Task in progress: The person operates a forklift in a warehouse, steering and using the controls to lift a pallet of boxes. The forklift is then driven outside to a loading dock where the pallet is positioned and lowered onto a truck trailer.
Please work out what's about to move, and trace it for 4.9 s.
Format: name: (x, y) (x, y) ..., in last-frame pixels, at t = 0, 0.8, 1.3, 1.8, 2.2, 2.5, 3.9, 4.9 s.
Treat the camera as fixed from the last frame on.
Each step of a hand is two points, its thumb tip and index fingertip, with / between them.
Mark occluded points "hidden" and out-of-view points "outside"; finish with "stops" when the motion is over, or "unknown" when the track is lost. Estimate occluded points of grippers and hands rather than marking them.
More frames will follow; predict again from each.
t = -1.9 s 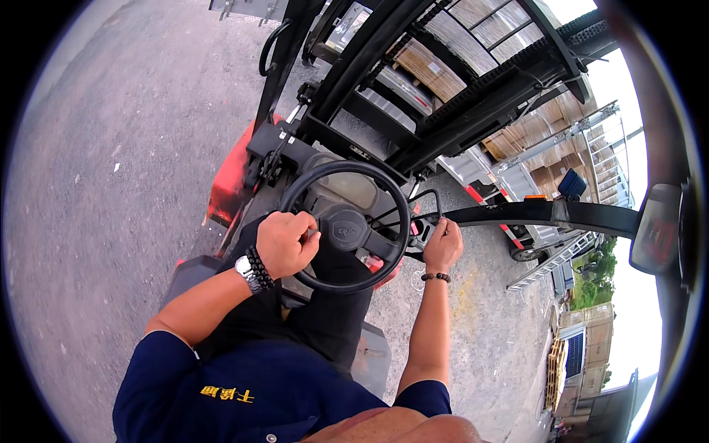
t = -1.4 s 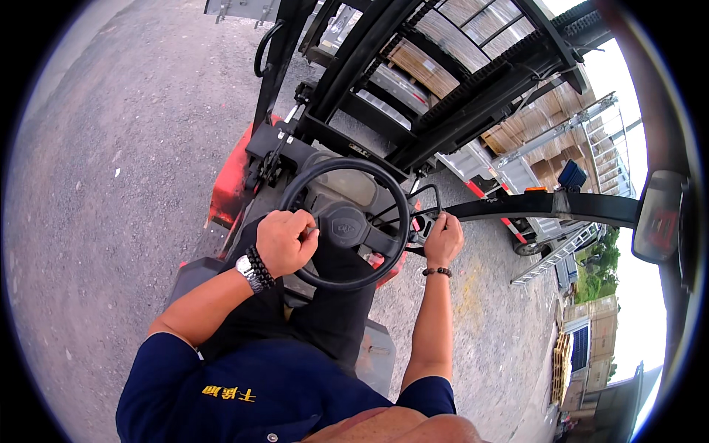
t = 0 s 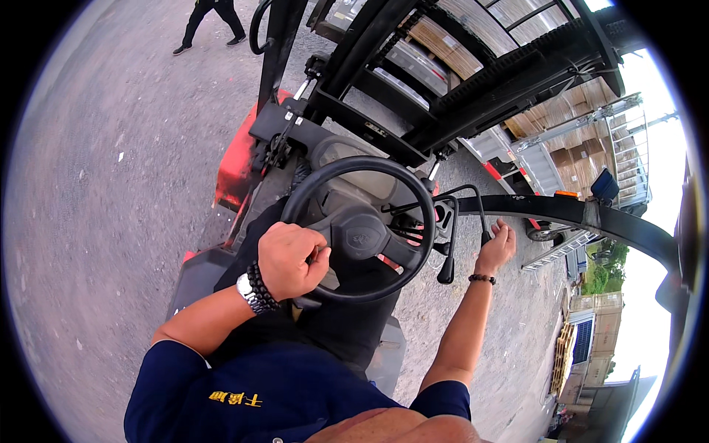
black steering wheel: (358, 230) (373, 234) (376, 233) (374, 234) (360, 237) (352, 224) (360, 232) (358, 233)
long black hydraulic lever: (482, 216) (461, 252) (461, 252) (466, 258) (467, 263) (467, 254) (466, 262) (466, 262)
left hand: (323, 249)/(319, 249) (327, 247)/(326, 246) (330, 245)/(328, 246) (331, 256)/(329, 256) (319, 268)/(316, 268) (321, 265)/(317, 261) (424, 305)/(420, 292) (393, 334)/(382, 319)
right hand: (504, 225)/(497, 220) (436, 232)/(440, 230) (413, 289)/(408, 294) (481, 293)/(472, 279) (481, 280)/(468, 271) (479, 276)/(467, 267) (432, 231)/(422, 232) (436, 265)/(437, 266)

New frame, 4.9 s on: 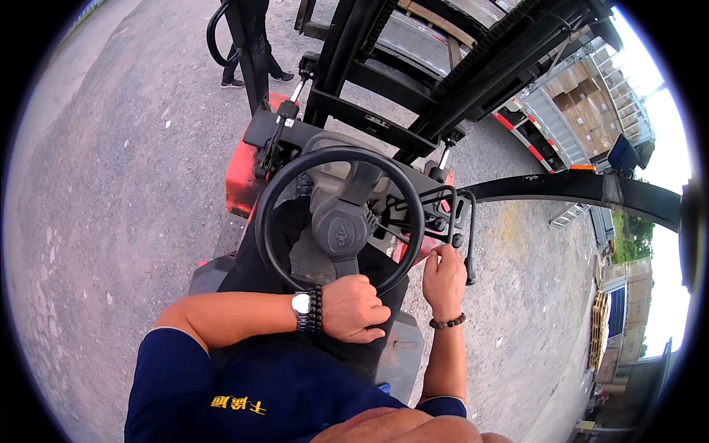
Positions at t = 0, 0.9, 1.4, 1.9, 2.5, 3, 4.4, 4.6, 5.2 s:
long black hydraulic lever: (450, 235) (436, 251) (441, 241) (450, 230) (463, 198) (467, 191) (457, 189) (444, 227) (455, 251)
left hand: (383, 330)/(370, 314) (452, 221)/(439, 213) (313, 204)/(289, 207) (313, 217)/(288, 218) (318, 218)/(291, 219) (314, 251)/(290, 251) (358, 332)/(349, 319) (358, 328)/(346, 316) (364, 327)/(346, 320)
right hand: (434, 253)/(435, 253) (420, 260)/(423, 268) (423, 265)/(424, 272) (430, 250)/(434, 255) (454, 213)/(457, 227) (459, 205)/(462, 218) (454, 210)/(455, 224) (435, 244)/(446, 239) (437, 219)/(446, 218)

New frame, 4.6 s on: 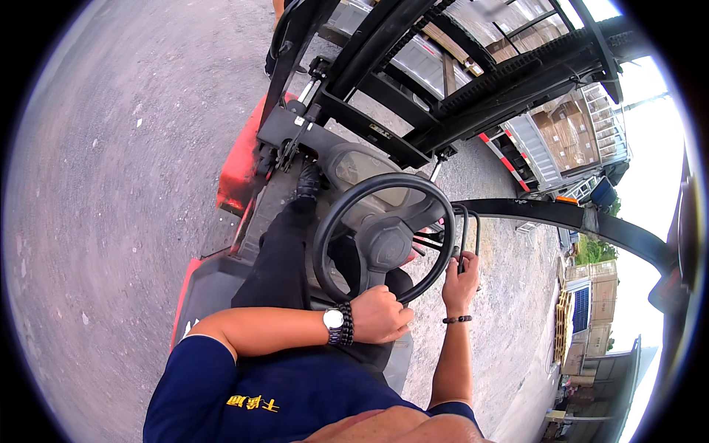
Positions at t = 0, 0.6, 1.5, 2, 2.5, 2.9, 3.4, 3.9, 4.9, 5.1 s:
black steering wheel: (384, 241) (400, 245) (404, 237) (412, 259) (402, 273) (403, 267) (400, 261) (407, 258) (418, 285) (421, 277)
long black hydraulic lever: (477, 238) (477, 238) (480, 262) (485, 260) (490, 269) (494, 278) stops
long black hydraulic lever: (463, 244) (471, 264) (471, 264) (471, 264) (471, 264) (478, 253) (476, 255) (478, 261) (476, 265) (478, 258)
left hand: (403, 329)/(395, 319) (409, 328)/(398, 323) (447, 306)/(440, 300) (452, 193)/(437, 189) (390, 338)/(382, 336) (414, 344)/(397, 342) (458, 316)/(454, 311) (493, 251)/(492, 249) (396, 263)/(380, 265) (389, 270)/(375, 274)
right hand: (457, 258)/(465, 254) (443, 233)/(448, 232) (478, 287)/(467, 277) (491, 270)/(483, 264) (491, 288)/(491, 282) (473, 280)/(473, 276) (467, 278)/(466, 275) stops

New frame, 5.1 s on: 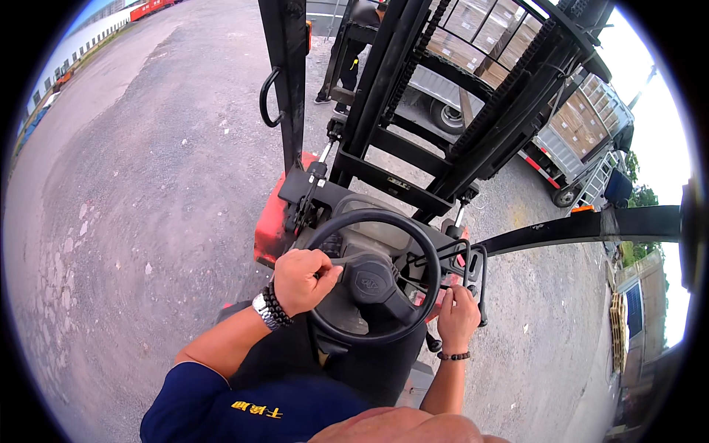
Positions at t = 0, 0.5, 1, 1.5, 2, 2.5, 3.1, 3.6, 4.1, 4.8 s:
long black hydraulic lever: (466, 272) (468, 271) (462, 297) (462, 297) (462, 297) (462, 297) (462, 297) (462, 297) (471, 278) (467, 277)
gear lever with round knob: (433, 344) (438, 336) (442, 329) (437, 330) (434, 327) (435, 329) hidden hidden hidden hidden
left hand: (338, 270)/(325, 273) (343, 281)/(334, 283) (338, 289)/(331, 289) (343, 320)/(337, 315) (347, 325)/(342, 320) (347, 326)/(343, 321) (349, 325)/(348, 323) (348, 325)/(346, 326) stops
right hand: (450, 291)/(451, 290) (452, 286)/(453, 287) (443, 318)/(460, 308) (442, 325)/(438, 325) (438, 324)/(437, 327) (441, 320)/(438, 329) (464, 263)/(459, 270) (428, 324)/(432, 320) (455, 306)/(460, 302) (450, 299)/(453, 298)

